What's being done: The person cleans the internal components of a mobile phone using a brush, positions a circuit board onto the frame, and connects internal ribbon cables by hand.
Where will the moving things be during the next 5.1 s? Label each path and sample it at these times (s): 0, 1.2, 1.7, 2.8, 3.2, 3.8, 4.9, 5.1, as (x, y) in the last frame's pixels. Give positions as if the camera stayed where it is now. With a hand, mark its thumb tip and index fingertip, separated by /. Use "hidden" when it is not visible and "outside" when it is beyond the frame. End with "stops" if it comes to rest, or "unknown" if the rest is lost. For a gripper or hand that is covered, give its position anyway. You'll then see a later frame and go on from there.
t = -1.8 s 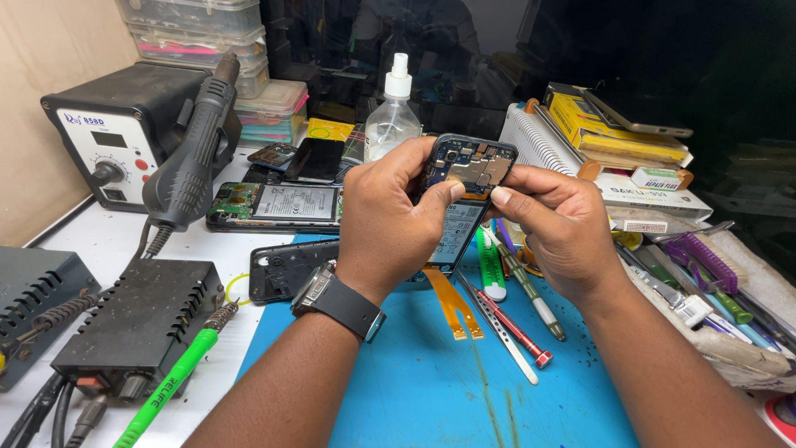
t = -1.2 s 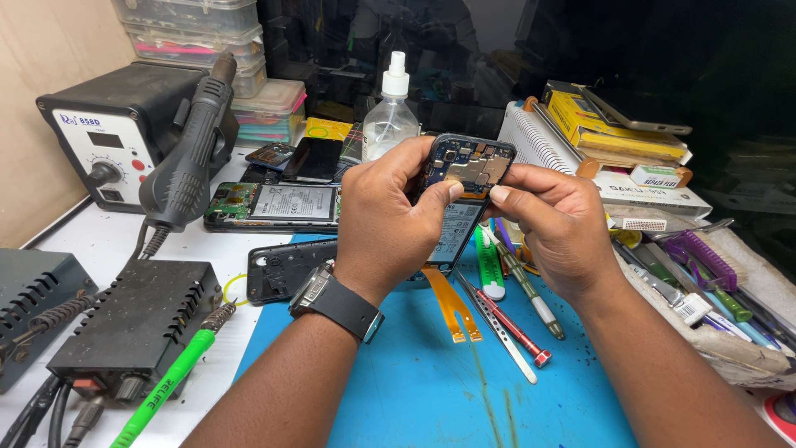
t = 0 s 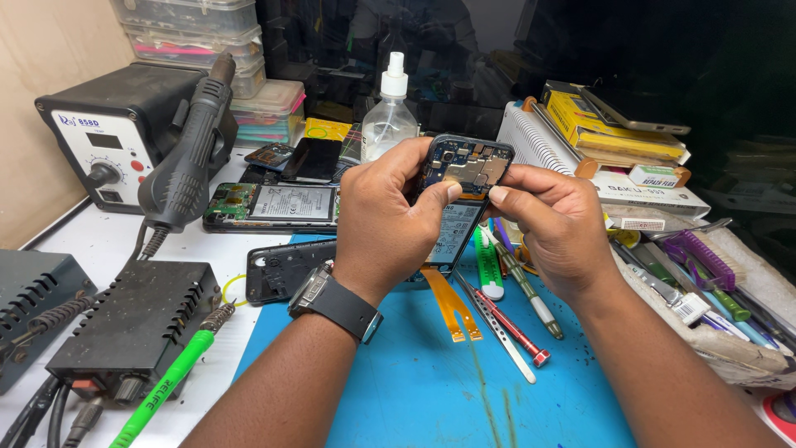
right hand: (497, 194)/(475, 179) (500, 183)/(485, 156) stops

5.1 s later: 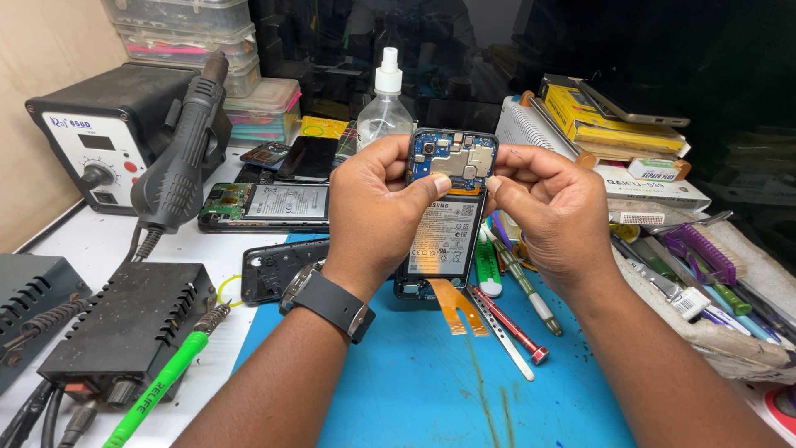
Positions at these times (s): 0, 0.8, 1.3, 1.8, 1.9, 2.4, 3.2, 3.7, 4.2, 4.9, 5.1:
opened smartphone with blue circuit board and orange ribbon cable: (443, 214) (445, 214) (445, 214) (441, 212) (441, 212) (438, 210) (434, 206) (413, 189) (400, 185) stops
left hand: (445, 180)/(442, 152) (447, 181)/(443, 151) (445, 180)/(442, 149) (439, 176)/(436, 147) (439, 175)/(435, 149) (434, 172)/(430, 147) (425, 165)/(422, 139) (401, 149)/(393, 122) (381, 141)/(374, 115) (374, 142)/(366, 117) (372, 139)/(367, 117)
right hand: (490, 183)/(482, 156) (493, 183)/(481, 160) (491, 183)/(480, 158) (485, 189)/(478, 150) (485, 189)/(478, 150) (479, 198)/(475, 143) (474, 211)/(471, 137) (460, 227)/(454, 145) (454, 242)/(443, 156) (458, 253)/(438, 158) (462, 246)/(439, 161)

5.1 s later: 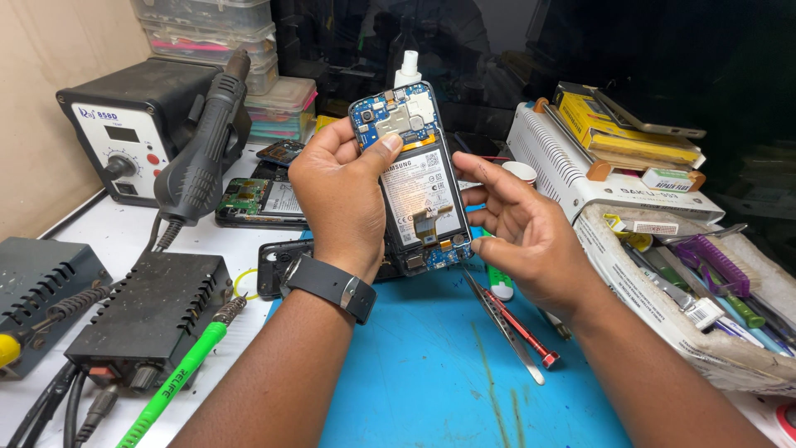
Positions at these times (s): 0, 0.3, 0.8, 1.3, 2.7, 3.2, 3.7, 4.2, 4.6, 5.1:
opened smartphone with blue circuit board and orange ribbon cable: (412, 180) (429, 192) (460, 175) (492, 150) (494, 173) (478, 195) (488, 200) (491, 200) (495, 200) (495, 210)
left hand: (392, 137)/(387, 116) (415, 147)/(411, 127) (433, 146)/(451, 130) (471, 217)/(471, 152) (482, 194)/(473, 174) (480, 184)/(477, 165) (494, 198)/(481, 181) (501, 209)/(493, 175) (499, 206)/(495, 172) (500, 214)/(496, 181)
right hand: (476, 245)/(456, 160) (456, 230)/(448, 186) (476, 214)/(466, 186) (504, 187)/(495, 160) (489, 192)/(485, 168) (499, 190)/(496, 165) (506, 185)/(508, 161) (507, 186)/(514, 162) (512, 191)/(512, 167) (522, 199)/(519, 176)

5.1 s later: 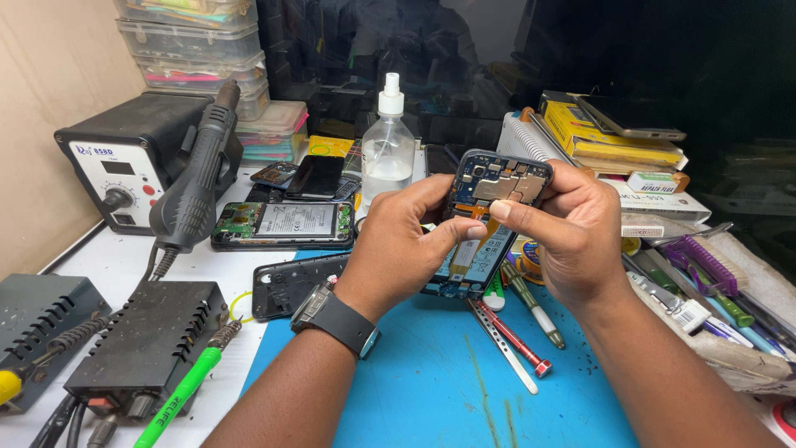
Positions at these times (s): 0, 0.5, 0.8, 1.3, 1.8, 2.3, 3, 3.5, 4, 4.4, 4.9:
opened smartphone with blue circuit board and orange ribbon cable: (479, 225) (470, 216) (465, 219) (460, 222) (452, 234) (455, 232) (466, 249) (456, 245) (452, 243) (440, 231) (463, 211)
left hand: (484, 228)/(478, 196) (469, 211)/(469, 183) (462, 213)/(463, 190) (460, 212)/(461, 197) (449, 215)/(453, 202) (452, 214)/(459, 193) (463, 222)/(474, 201) (452, 217)/(463, 197) (446, 212)/(457, 193) (432, 197)/(441, 183) (443, 187)/(455, 176)
right hand: (504, 213)/(500, 191) (486, 215)/(479, 175) (478, 224)/(478, 189) (473, 227)/(474, 195) (463, 241)/(465, 204) (468, 236)/(468, 200) (481, 220)/(474, 203) (490, 220)/(472, 201) (485, 222)/(466, 197) (465, 236)/(451, 203) (482, 203)/(475, 175)

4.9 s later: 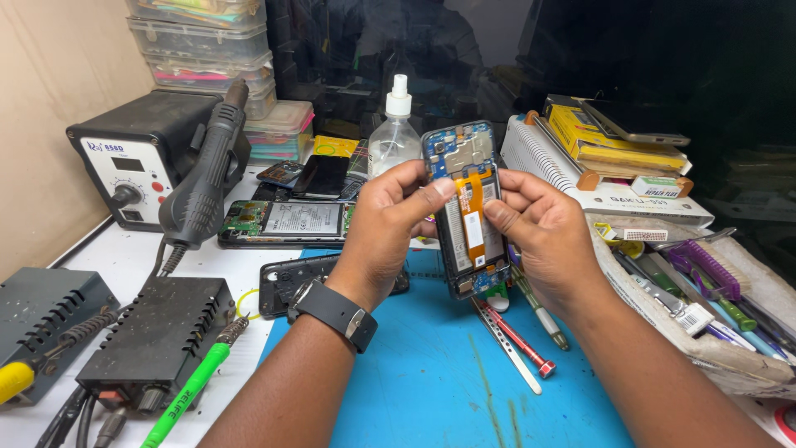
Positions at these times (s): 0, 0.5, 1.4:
opened smartphone with blue circuit board and orange ribbon cable: (468, 212) (466, 193) (455, 202)
left hand: (449, 188)/(460, 178) (462, 207)/(464, 193) (443, 179)/(451, 161)
right hand: (486, 204)/(479, 177) (482, 201)/(495, 153) (477, 253)/(443, 181)

